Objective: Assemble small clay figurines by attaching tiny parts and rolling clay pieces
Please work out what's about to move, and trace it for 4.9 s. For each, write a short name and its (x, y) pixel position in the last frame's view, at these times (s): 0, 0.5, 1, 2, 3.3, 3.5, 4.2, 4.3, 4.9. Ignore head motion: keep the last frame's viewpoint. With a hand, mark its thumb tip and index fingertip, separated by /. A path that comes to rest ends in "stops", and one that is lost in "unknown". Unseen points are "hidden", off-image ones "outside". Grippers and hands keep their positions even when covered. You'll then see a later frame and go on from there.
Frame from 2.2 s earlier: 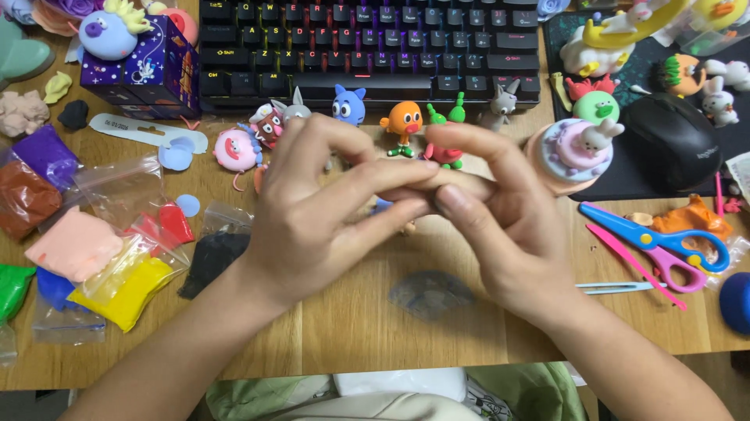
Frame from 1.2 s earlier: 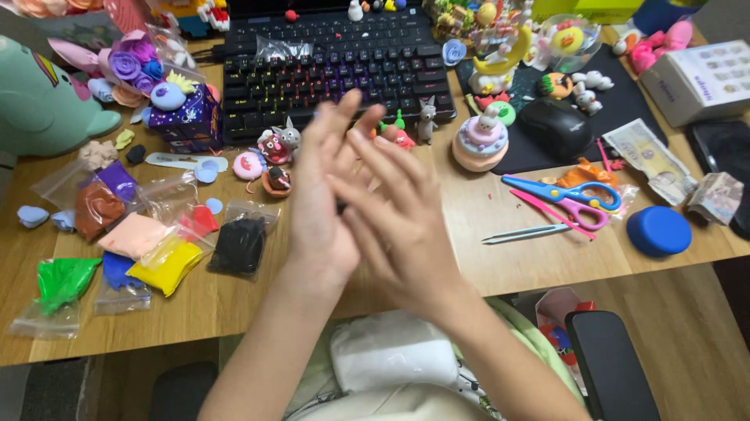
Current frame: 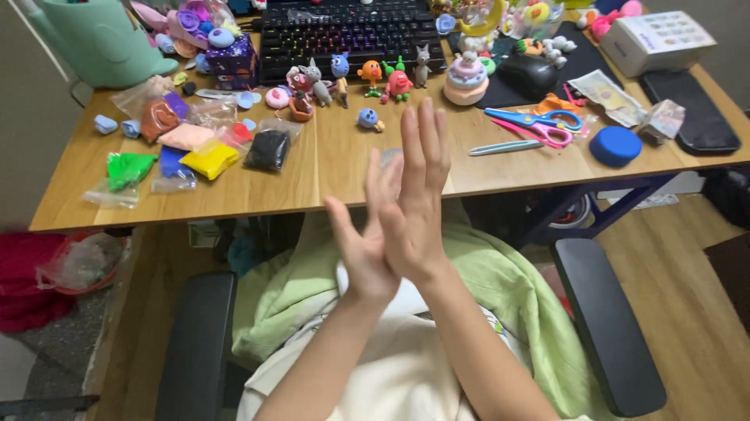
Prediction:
small dark gray clay lump: hidden hidden hidden hidden (415, 220) (414, 216) (431, 206) (431, 203) (420, 216)
left hand: (326, 197)/(375, 152) (282, 191)/(340, 150) (354, 212)/(385, 164) (370, 200)/(412, 168) (414, 205)/(438, 240) (408, 214)/(427, 239) (422, 224)/(423, 202) (426, 226)/(424, 202) (421, 222)/(423, 206)
right hand: (381, 211)/(409, 114) (330, 269)/(355, 176) (370, 255)/(401, 169) (407, 215)/(431, 138) (410, 227)/(416, 206) (410, 229)/(413, 209) (433, 208)/(428, 207) (432, 206)/(421, 207) (436, 213)/(405, 236)

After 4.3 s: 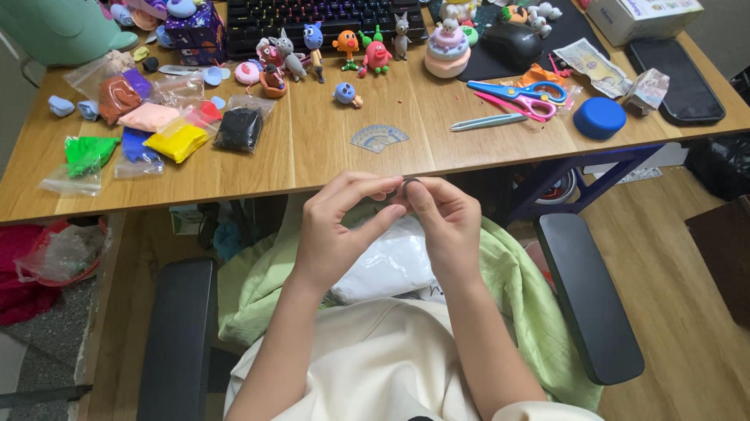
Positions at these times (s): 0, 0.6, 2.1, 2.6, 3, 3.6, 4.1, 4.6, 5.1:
small dark gray clay lump: (408, 181) (397, 195) (378, 203) (400, 191) (390, 195) (384, 203) (395, 192) (399, 190) (370, 183)
left hand: (402, 206)/(399, 180) (397, 201)/(399, 184) (386, 199)/(388, 193) (398, 205)/(401, 178) (389, 196)/(388, 188) (396, 205)/(387, 185) (386, 200)/(387, 190) (391, 203)/(403, 180) (368, 186)/(372, 210)
right hand: (409, 184)/(398, 186) (415, 192)/(383, 217) (380, 206)/(380, 196) (397, 187)/(376, 197) (408, 186)/(379, 210) (388, 196)/(378, 199) (401, 194)/(380, 209) (399, 189)/(369, 203) (391, 196)/(384, 165)

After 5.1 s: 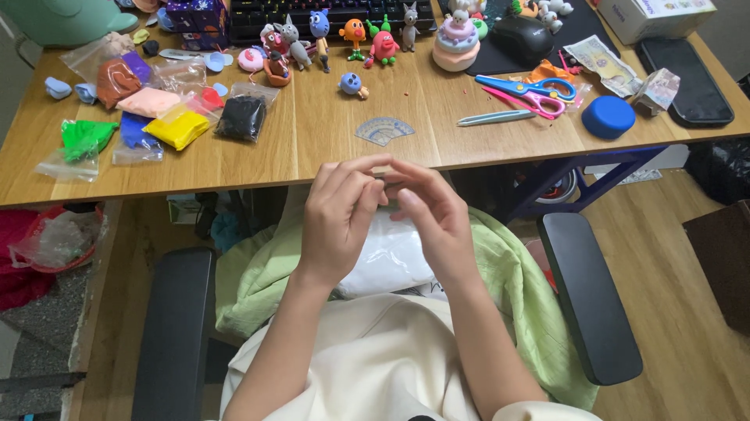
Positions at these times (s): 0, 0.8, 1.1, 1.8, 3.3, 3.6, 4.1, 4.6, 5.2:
small dark gray clay lump: (380, 178) (407, 189) (412, 187) (408, 189) (405, 202) (374, 188) (392, 197) (408, 184) (407, 194)
left hand: (379, 181)/(381, 205) (401, 193)/(423, 194) (410, 200)/(418, 194) (398, 188)/(412, 203) (412, 208)/(410, 192) (386, 187)/(373, 201) (376, 189)/(386, 218) (411, 207)/(408, 173) (401, 199)/(414, 187)
right hand: (401, 192)/(393, 160) (408, 188)/(412, 180) (416, 186)/(419, 177) (401, 198)/(403, 170) (420, 186)/(380, 218) (406, 194)/(382, 191) (388, 202)/(392, 183) (410, 183)/(395, 206) (417, 186)/(382, 215)

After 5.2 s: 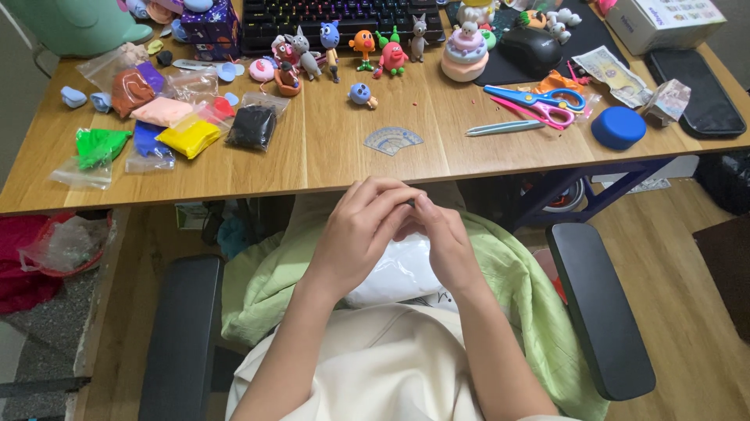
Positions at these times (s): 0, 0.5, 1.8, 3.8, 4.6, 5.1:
small dark gray clay lump: (414, 202) (395, 199) (420, 207) (380, 185) (400, 200) (413, 192)
left hand: (408, 207)/(420, 195) (410, 209)/(394, 209) (415, 213)/(416, 190) (392, 185)/(395, 190) (391, 191)/(409, 219) (400, 199)/(394, 199)
right hand: (424, 194)/(388, 223) (415, 208)/(400, 187) (425, 192)/(391, 205) (404, 409)/(394, 364) (393, 209)/(400, 184) (415, 191)/(405, 195)

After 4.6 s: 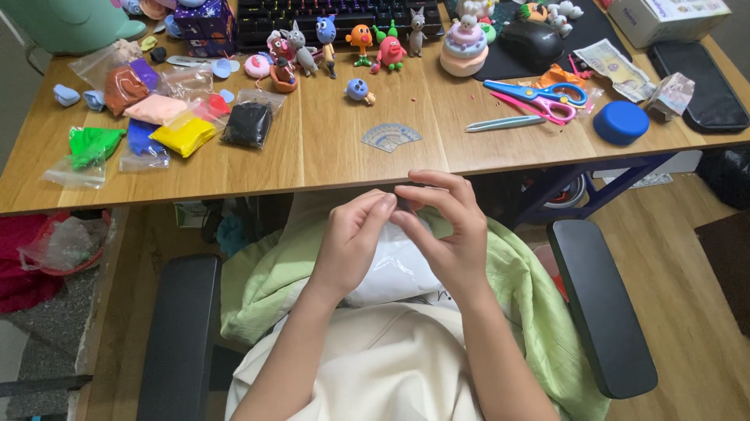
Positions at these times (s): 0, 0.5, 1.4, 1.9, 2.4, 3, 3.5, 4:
small dark gray clay lump: (400, 205) (413, 195) (401, 203) (425, 194) (420, 208) (401, 208) (423, 203) (401, 196)
left hand: (391, 196)/(409, 224) (400, 204)/(393, 203) (388, 198)/(401, 213) (422, 225)/(415, 186) (414, 211)/(404, 201) (377, 193)/(399, 228) (418, 219)/(407, 192) (397, 198)/(398, 194)
right hand: (392, 214)/(400, 188) (416, 195)/(404, 199) (394, 210)/(400, 190) (431, 187)/(419, 214) (431, 188)/(384, 231) (389, 216)/(396, 197) (429, 191)/(414, 212) (436, 191)/(395, 208)

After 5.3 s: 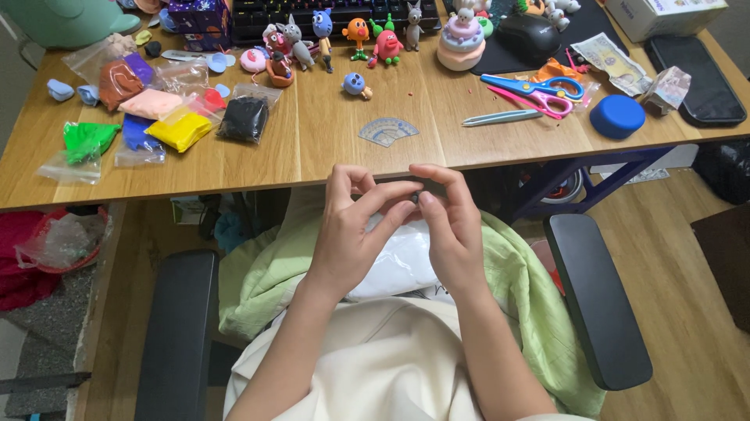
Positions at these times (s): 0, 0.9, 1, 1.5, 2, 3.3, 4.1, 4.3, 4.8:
small dark gray clay lump: (416, 198) (391, 203) (402, 196) (413, 202) (403, 204) hidden (433, 170) (428, 172) (422, 183)
left hand: (408, 204)/(413, 185) (381, 188)/(384, 217) (376, 185)/(395, 208) (411, 210)/(415, 194) (400, 206)/(404, 199) (300, 144)/(305, 118) (317, 147)/(311, 133) (316, 148)/(309, 120) (416, 209)/(417, 182)
right hand: (431, 192)/(420, 166) (389, 208)/(395, 194) (407, 195)/(405, 193) (421, 191)/(409, 226) (408, 200)/(402, 206) (454, 177)/(452, 166) (436, 176)/(428, 176) (430, 179)/(415, 167) (423, 183)/(409, 201)

